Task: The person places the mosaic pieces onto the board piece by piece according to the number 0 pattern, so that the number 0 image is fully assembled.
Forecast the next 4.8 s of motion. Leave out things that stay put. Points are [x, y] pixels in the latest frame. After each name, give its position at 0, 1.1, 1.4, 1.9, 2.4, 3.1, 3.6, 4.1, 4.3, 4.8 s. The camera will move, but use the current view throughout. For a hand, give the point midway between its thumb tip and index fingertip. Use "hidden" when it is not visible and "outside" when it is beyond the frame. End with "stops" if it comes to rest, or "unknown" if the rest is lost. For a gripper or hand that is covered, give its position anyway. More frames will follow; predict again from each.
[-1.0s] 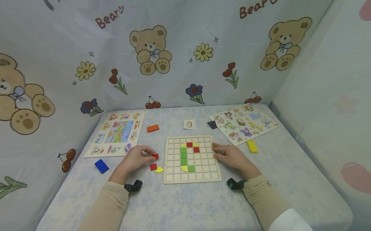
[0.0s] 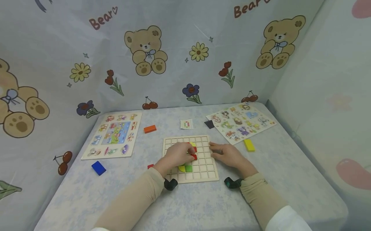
red square mosaic tile: [151, 167] [151, 167] [151, 167] [152, 163] [165, 161] [194, 164] [196, 162] stops
left hand: [197, 158] [158, 157] [153, 166] [153, 164] [167, 163] [197, 165] [198, 164] [168, 160] [160, 169] [159, 165]

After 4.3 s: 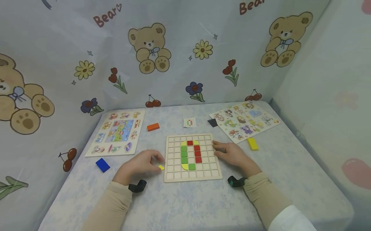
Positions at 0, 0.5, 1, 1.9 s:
yellow quarter-circle mosaic tile: [161, 167] [160, 162] [171, 160] [200, 166]
left hand: [164, 167] [163, 163] [175, 162] [203, 171]

